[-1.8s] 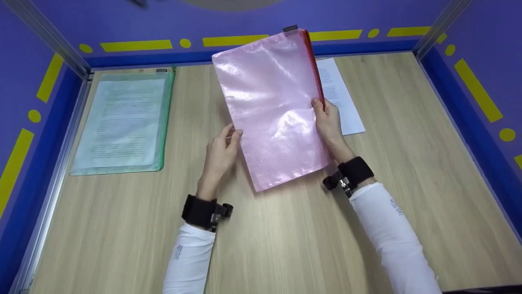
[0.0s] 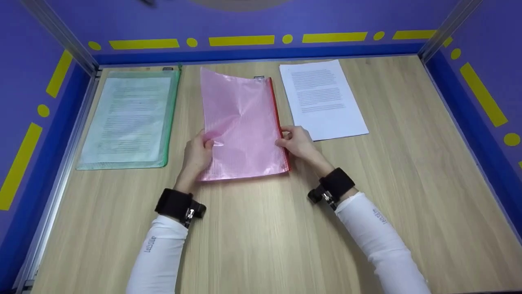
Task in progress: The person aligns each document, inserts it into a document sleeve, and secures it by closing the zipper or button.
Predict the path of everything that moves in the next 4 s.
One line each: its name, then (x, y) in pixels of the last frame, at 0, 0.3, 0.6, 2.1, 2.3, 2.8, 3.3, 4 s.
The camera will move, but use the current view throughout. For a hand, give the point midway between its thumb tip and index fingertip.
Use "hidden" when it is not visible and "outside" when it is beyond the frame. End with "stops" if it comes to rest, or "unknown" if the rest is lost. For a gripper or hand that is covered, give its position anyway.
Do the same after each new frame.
pink document sleeve with red zipper: hidden (240, 129) (240, 130) (235, 121) (233, 118) (230, 113) stops

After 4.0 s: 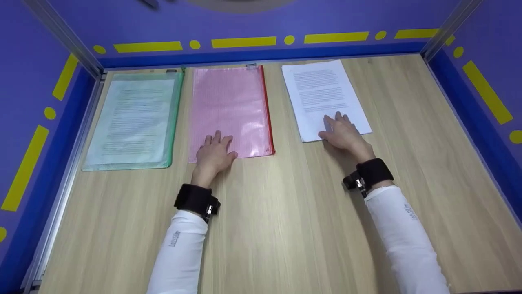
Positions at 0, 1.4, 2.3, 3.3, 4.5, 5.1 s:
white printed document: (325, 98) (324, 99) (316, 110) stops
left hand: (238, 148) (267, 147) (302, 157) stops
right hand: (325, 127) (323, 141) (318, 149) (356, 121) (355, 119) (345, 125)

